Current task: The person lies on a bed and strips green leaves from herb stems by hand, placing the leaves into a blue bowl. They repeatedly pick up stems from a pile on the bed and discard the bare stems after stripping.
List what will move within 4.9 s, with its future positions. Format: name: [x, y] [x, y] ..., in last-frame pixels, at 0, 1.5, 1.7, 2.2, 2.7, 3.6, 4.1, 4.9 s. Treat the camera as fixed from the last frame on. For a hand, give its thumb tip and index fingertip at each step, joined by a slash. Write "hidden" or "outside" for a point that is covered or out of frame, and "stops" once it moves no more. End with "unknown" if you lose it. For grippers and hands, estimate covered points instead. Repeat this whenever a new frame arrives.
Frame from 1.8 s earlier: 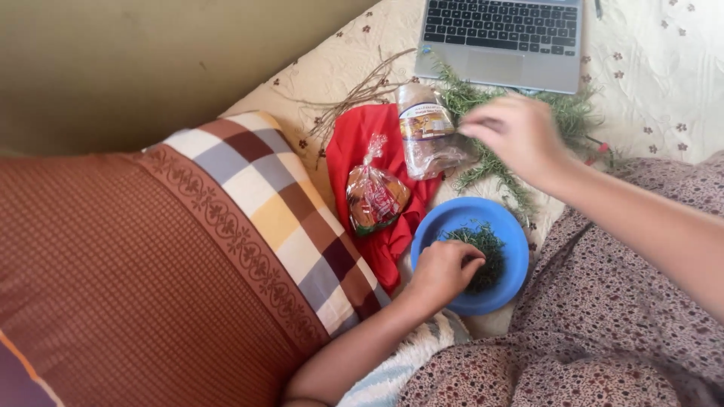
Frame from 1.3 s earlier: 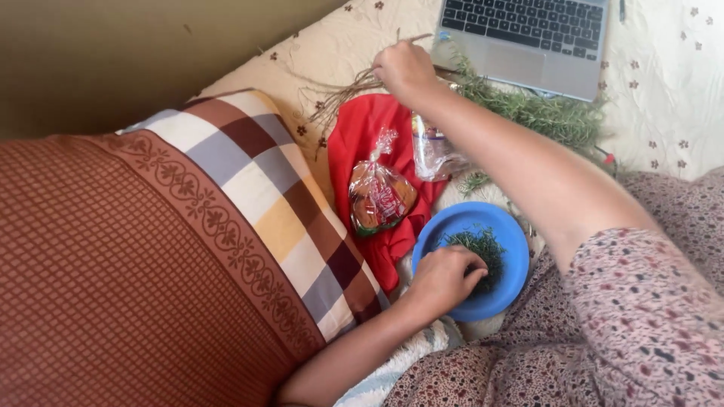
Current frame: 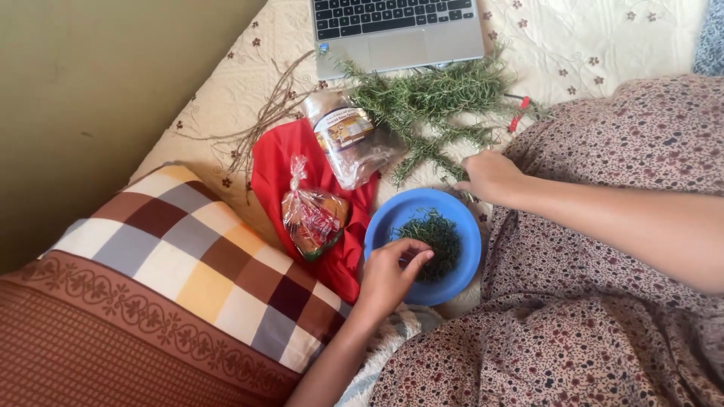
small green herb sprig: [465, 193] [456, 195] [453, 194] [462, 211] [447, 214] [444, 263] [450, 265] [449, 257]
left hand: [431, 254]/[429, 251] [455, 208]/[452, 205] [453, 211]/[452, 208] [463, 213]/[462, 209] [447, 218]/[446, 212] [441, 263]/[441, 261] [448, 269]/[447, 264] [453, 272]/[443, 254]
right hand: [458, 191]/[469, 179] [442, 180]/[451, 180] [444, 185]/[448, 185] [454, 178]/[458, 174] [520, 208]/[505, 194] [453, 265]/[444, 240] [455, 262]/[449, 258] [459, 258]/[449, 249]

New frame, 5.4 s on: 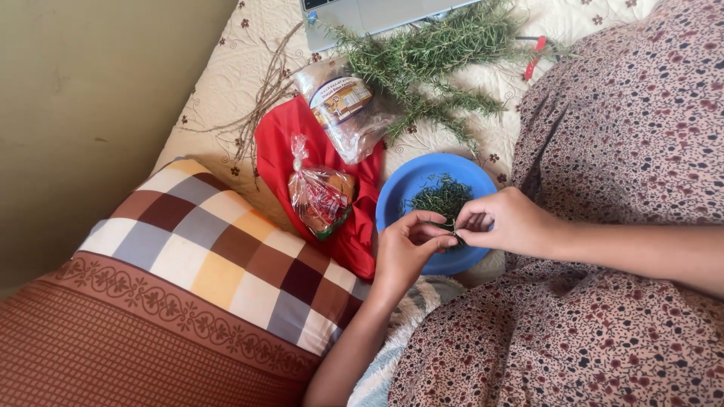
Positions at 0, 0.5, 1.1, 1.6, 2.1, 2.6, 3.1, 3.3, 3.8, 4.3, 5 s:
left hand: [457, 244]/[445, 223] [452, 243]/[441, 213] [458, 253]/[446, 210] [444, 229]/[431, 208] [452, 235]/[439, 209] [457, 242]/[451, 228] [455, 236]/[448, 228] [456, 238]/[447, 226] [430, 215]/[432, 216] [456, 233]/[452, 226] [449, 231]/[447, 228]
right hand: [461, 232]/[455, 230] [460, 217]/[450, 216] [462, 231]/[457, 232] [470, 217]/[466, 214] [456, 236]/[453, 225] [462, 231]/[453, 228] [462, 218]/[455, 215] [460, 231]/[455, 228] [465, 229]/[459, 227] [466, 221]/[461, 225] [463, 214]/[456, 220]

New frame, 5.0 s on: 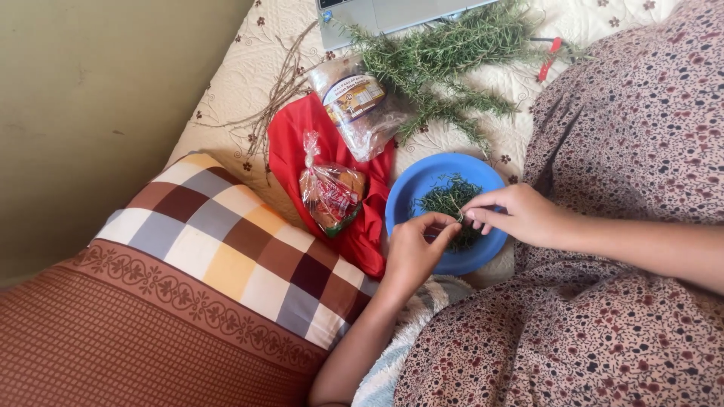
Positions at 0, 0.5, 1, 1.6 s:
right hand: [473, 213]/[465, 218] [469, 225]/[463, 223] [472, 221]/[465, 216] [473, 232]/[466, 227]

